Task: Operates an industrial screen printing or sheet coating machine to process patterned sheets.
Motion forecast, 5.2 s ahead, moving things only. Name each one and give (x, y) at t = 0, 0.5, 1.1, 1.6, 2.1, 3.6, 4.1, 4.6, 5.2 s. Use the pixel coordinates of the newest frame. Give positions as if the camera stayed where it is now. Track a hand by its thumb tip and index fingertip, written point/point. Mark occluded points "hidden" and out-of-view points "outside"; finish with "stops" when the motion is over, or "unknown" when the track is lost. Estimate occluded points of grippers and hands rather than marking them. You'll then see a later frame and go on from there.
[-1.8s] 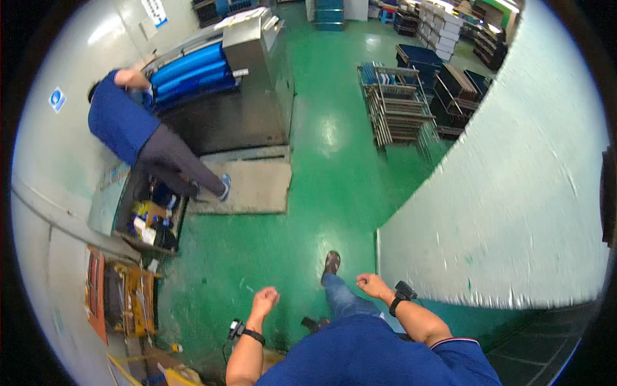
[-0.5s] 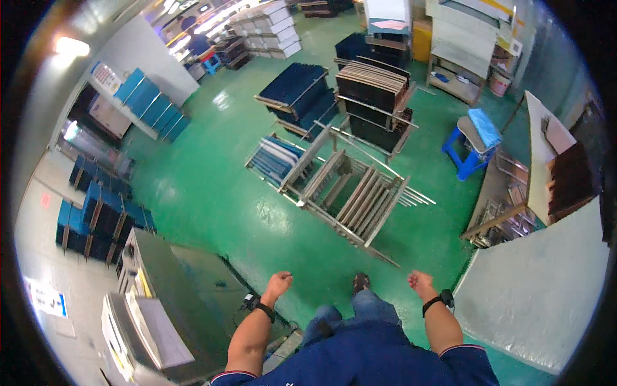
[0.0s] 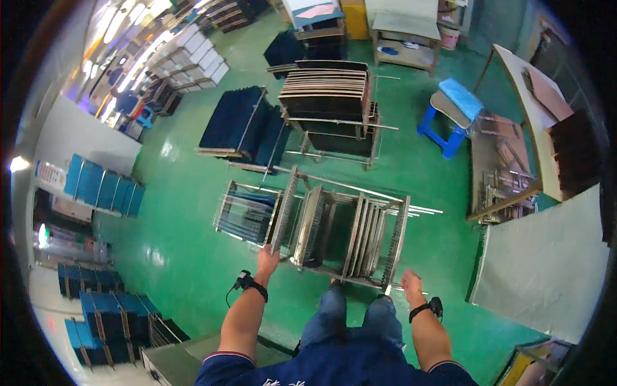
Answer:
slotted metal rack: (339, 230) (335, 223) (348, 226) (337, 236) (382, 291) hidden hidden hidden hidden
left hand: (275, 256)/(268, 249) (272, 243)/(266, 240) (288, 246)/(282, 243) (262, 256)/(255, 255) (283, 252)/(278, 251) (552, 360)/(555, 357) (581, 307)/(581, 304) unknown
right hand: (403, 270)/(402, 269) (385, 270)/(387, 271) (402, 274)/(407, 272) (399, 297)/(405, 296) (422, 334)/(430, 335) unknown

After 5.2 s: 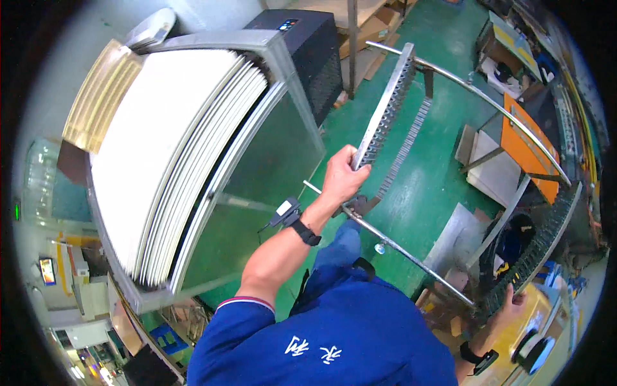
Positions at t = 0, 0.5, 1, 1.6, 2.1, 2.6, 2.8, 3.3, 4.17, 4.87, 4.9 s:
slotted metal rack: (458, 179) (482, 108) (471, 34) outside outside outside outside outside outside outside outside
left hand: (372, 166)/(360, 165) (428, 63)/(422, 61) (426, 12)/(423, 10) outside outside outside outside outside outside outside outside
right hand: (511, 287)/(515, 287) (532, 167)/(536, 171) (514, 50)/(518, 50) (493, 6)/(495, 7) outside outside outside outside outside outside outside

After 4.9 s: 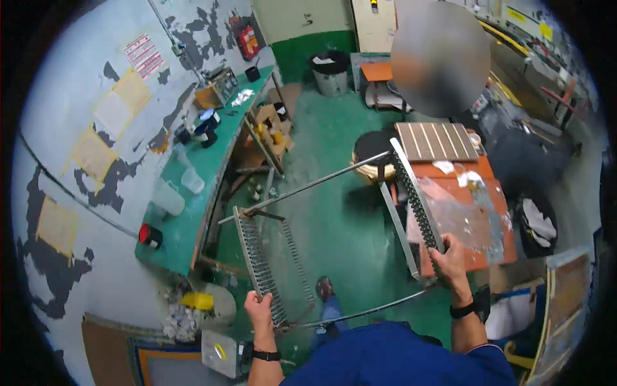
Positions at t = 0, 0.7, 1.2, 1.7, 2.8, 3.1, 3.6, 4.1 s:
slotted metal rack: (335, 243) (334, 132) (346, 93) (366, 73) (393, 77) (394, 70) stops
left hand: (270, 293)/(263, 296) (279, 124)/(275, 123) (303, 73)/(302, 72) (348, 41)/(347, 41) (378, 61)/(383, 64) (368, 55)/(372, 58) (355, 57)/(356, 60) (356, 54)/(356, 56)
right hand: (432, 251)/(437, 245) (380, 124)/(385, 125) (368, 85)/(373, 87) (369, 73)/(371, 75) (365, 62)/(365, 64) (335, 61)/(334, 68) (306, 63)/(307, 68) (291, 63)/(288, 73)

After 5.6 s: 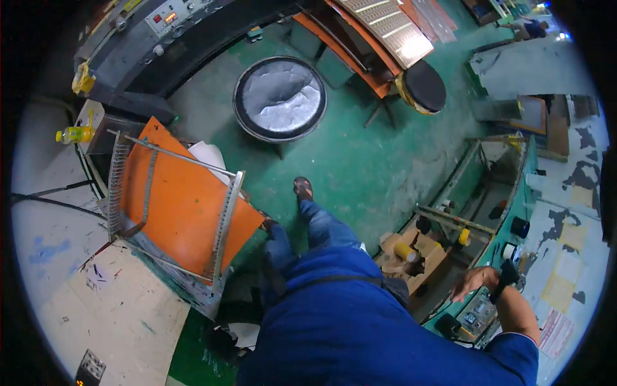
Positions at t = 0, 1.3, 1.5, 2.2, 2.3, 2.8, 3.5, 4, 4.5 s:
patterned copper panel: (388, 27) (388, 27) (388, 27) (388, 27) (388, 27) (388, 27) (382, 21) (383, 30) (396, 13)
left hand: (261, 309)/(263, 306) (197, 269)/(204, 269) (196, 264)/(204, 263) (193, 234)/(196, 234) (185, 203)/(187, 201) (280, 22)/(277, 23) (320, 6)/(314, 6) (323, 10)/(319, 10) outside
right hand: (455, 299)/(451, 300) (392, 105)/(380, 97) (378, 104)/(365, 97) (380, 68)/(373, 66) (382, 70)/(376, 70) (418, 84)/(413, 85) (392, 72)/(391, 76) (390, 84)/(389, 86) (413, 74)/(413, 75)

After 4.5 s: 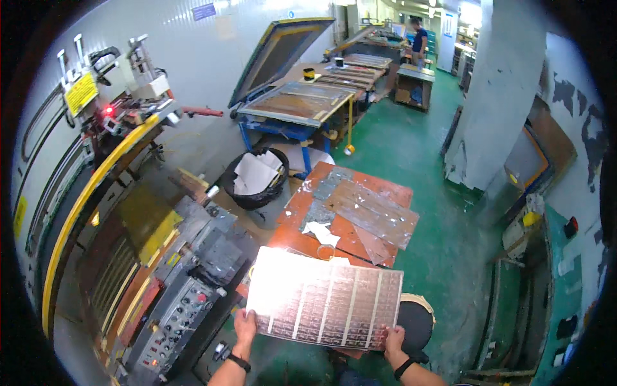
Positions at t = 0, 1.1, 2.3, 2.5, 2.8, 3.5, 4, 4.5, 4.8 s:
right hand: (385, 330)/(386, 330) outside unknown

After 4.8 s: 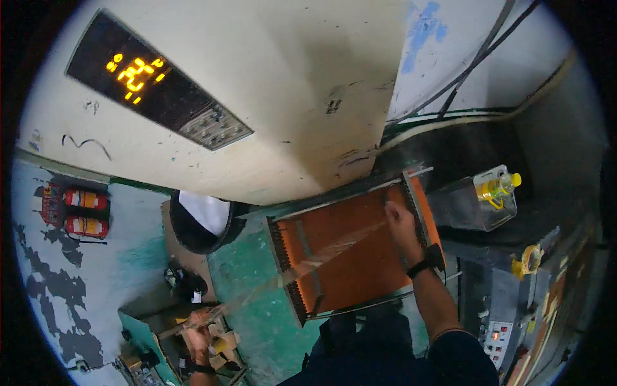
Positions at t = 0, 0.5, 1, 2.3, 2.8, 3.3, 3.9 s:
patterned copper panel: (289, 275) (282, 294) (293, 296) (274, 267) (304, 259) (339, 209) (344, 215)
left hand: (200, 315)/(204, 315) (210, 338)/(213, 334) (210, 334)/(214, 330) (196, 313)/(195, 311) (219, 294)/(220, 290) (262, 230)/(263, 229) (265, 234)/(264, 234)
right hand: (386, 212)/(387, 206) (360, 186)/(372, 193) (373, 188)/(373, 181) (382, 251)/(387, 230) (399, 216)/(396, 205) (445, 194)/(452, 175) (406, 195)/(428, 178)

